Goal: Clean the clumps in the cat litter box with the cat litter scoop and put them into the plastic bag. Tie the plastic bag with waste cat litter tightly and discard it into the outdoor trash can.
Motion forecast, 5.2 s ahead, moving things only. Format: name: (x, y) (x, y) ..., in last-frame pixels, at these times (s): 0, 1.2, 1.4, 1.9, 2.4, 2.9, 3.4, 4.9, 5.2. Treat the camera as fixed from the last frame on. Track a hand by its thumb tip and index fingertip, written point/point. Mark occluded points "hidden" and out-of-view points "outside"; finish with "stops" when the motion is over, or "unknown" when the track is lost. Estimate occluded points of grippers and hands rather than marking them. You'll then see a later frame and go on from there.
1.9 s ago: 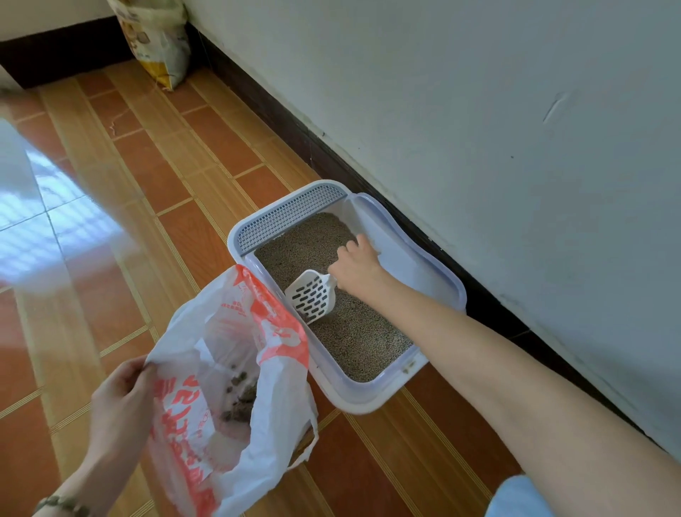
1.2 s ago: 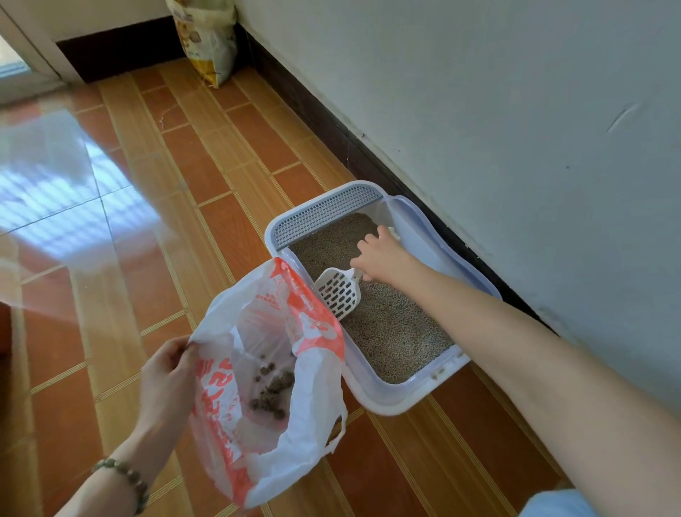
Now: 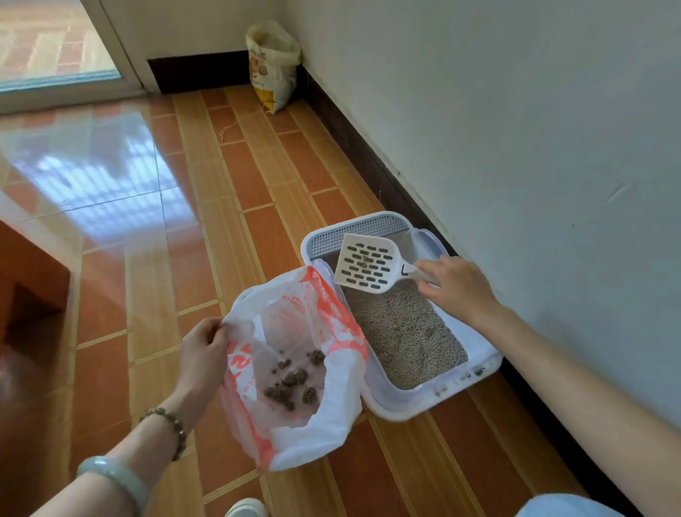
white slotted litter scoop: (379, 265) (316, 318) (325, 309) (413, 297) (424, 444) (421, 456) (423, 458) outside outside
white and red plastic bag: (295, 368) (291, 371) (293, 372) (290, 367) (293, 368) (290, 366) (288, 367) (269, 329) (235, 300)
left hand: (223, 326)/(236, 324) (219, 324)/(232, 324) (221, 324)/(235, 325) (222, 328)/(232, 331) (233, 331)/(237, 328) (220, 332)/(228, 326) (216, 337)/(225, 328) (190, 263)/(186, 267) (167, 216)/(159, 233)
right hand: (421, 278)/(418, 267) (374, 316)/(362, 305) (376, 319)/(369, 312) (454, 332)/(450, 310) (475, 445)/(452, 424) (455, 451)/(439, 431) (457, 446)/(438, 422) (342, 253)/(348, 264) (304, 183)/(300, 176)

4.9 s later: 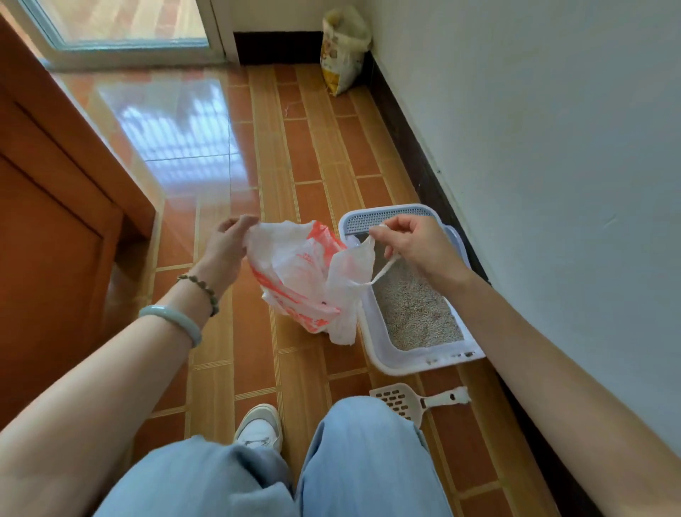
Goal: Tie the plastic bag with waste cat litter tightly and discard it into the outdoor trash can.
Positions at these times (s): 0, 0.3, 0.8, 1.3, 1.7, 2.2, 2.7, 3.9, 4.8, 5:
white and red plastic bag: (309, 275) (293, 247) (259, 239) (276, 263) (294, 271) (293, 249) (293, 263) (293, 261) (259, 238) (259, 232)
left hand: (260, 219)/(257, 221) (258, 184)/(251, 194) (180, 130)/(195, 147) (259, 131)/(268, 125) (263, 150)/(259, 148) (297, 181)/(304, 140) (295, 144)/(298, 162) (302, 185)/(305, 161) (227, 163)/(221, 173) (194, 164)/(186, 174)
right hand: (370, 229)/(373, 239) (352, 177)/(351, 171) (343, 133)/(336, 145) (244, 153)/(241, 159) (266, 141)/(263, 164) (277, 155)/(286, 161) (305, 102)/(313, 152) (279, 174)/(275, 158) (327, 160)/(326, 173) (342, 177)/(340, 196)

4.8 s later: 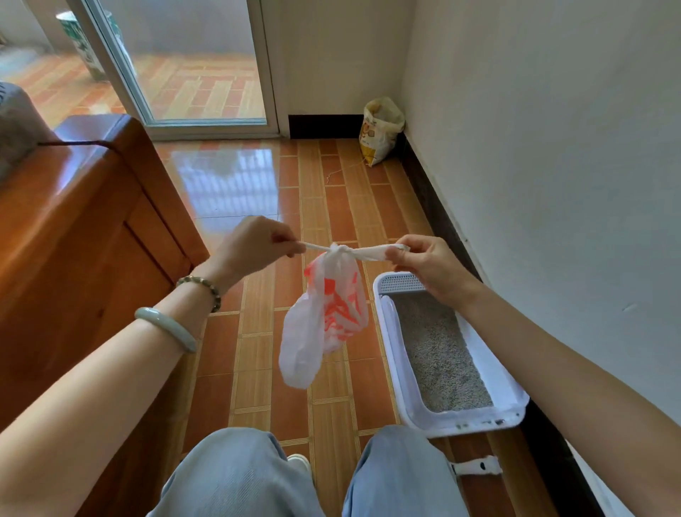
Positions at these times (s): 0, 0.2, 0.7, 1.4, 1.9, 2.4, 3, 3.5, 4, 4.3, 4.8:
white and red plastic bag: (325, 307) (322, 301) (308, 275) hidden hidden outside outside outside outside outside outside
left hand: (303, 246)/(297, 252) (276, 243)/(268, 250) (241, 224)/(239, 229) unknown
right hand: (384, 251)/(381, 260) (392, 261)/(391, 277) (407, 222)/(404, 232) unknown

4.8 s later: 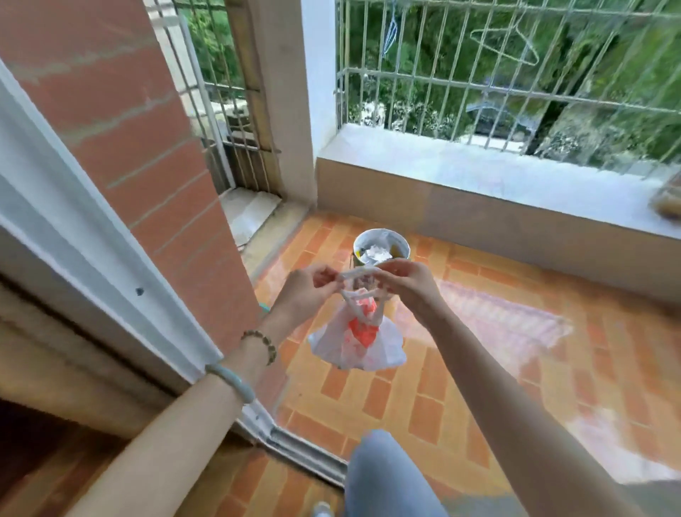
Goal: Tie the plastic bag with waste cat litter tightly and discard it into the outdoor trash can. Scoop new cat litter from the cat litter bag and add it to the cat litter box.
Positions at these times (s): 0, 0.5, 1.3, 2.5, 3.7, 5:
white and red plastic bag: (360, 336) (387, 233) (400, 182) (399, 189) hidden hidden
left hand: (342, 285)/(341, 282) (377, 204)/(378, 201) (393, 177)/(396, 172) (394, 184)/(397, 182) (447, 209)/(475, 207) (402, 511)/outside
right hand: (370, 270)/(372, 277) (397, 193)/(398, 194) (413, 173)/(411, 174) (418, 187)/(416, 186) (438, 222)/(461, 220) outside

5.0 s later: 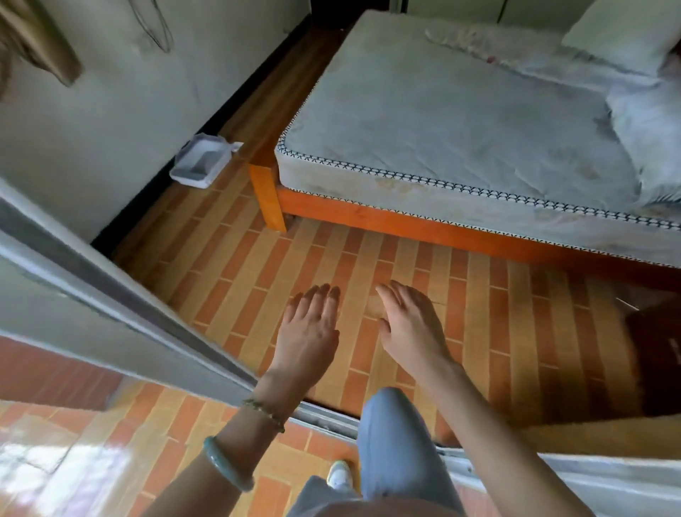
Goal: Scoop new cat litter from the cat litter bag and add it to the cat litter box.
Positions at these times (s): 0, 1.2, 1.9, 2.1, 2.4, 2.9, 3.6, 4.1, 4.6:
yellow and white cat litter bag: hidden (76, 283) (76, 283) (76, 283) (76, 283) (76, 283) (73, 282) (71, 271) (62, 207)
patterned paper cup: hidden hidden hidden (62, 272) (62, 272) (62, 272) (62, 272) (68, 264) (53, 198)
left hand: (331, 347)/(328, 297) (227, 170)/(201, 150) (101, 146)/(74, 134) (70, 146)/(42, 138) (10, 170)/outside (3, 228)/outside (53, 285)/(57, 290) (54, 281)/(60, 281) (31, 213)/(37, 214)
right hand: (387, 327)/(382, 292) (250, 140)/(231, 125) (114, 111)/(93, 101) (84, 111)/(59, 104) (26, 128)/(5, 126) (23, 209)/(13, 210) (71, 273)/(76, 269) (71, 255)/(74, 255) (61, 189)/(64, 190)

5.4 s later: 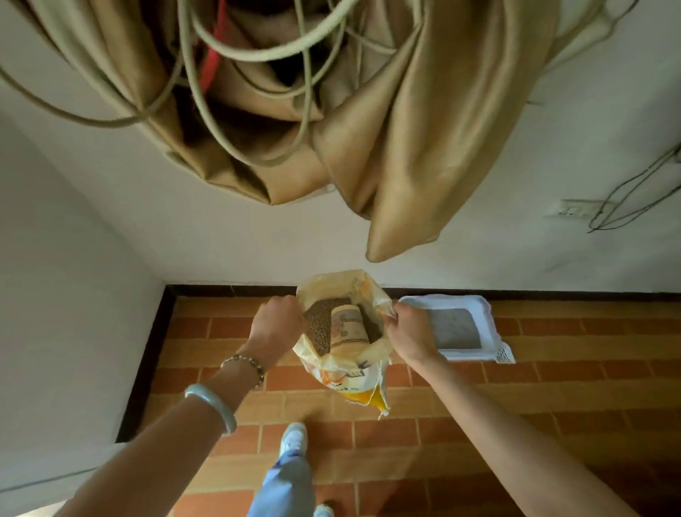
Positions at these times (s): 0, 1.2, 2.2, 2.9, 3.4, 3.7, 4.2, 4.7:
yellow and white cat litter bag: (344, 336) (418, 312) (364, 334) (367, 328) (363, 330) stops
patterned paper cup: (348, 330) (423, 308) (365, 332) (370, 328) (363, 334) (360, 341) (357, 332) (357, 335)
left hand: (292, 310)/(292, 322) (382, 331)/(392, 333) (337, 341)/(342, 343) (358, 338)/(337, 335) (350, 347)/(347, 341) (342, 342)/(341, 339) (360, 356)/(341, 343) (357, 357)/(342, 343)
right hand: (386, 317)/(383, 321) (436, 285)/(439, 287) (375, 319)/(376, 319) (380, 326)/(388, 324) (371, 332)/(353, 327) (366, 346)/(354, 334) (366, 330)/(354, 324) (362, 329)/(349, 325)

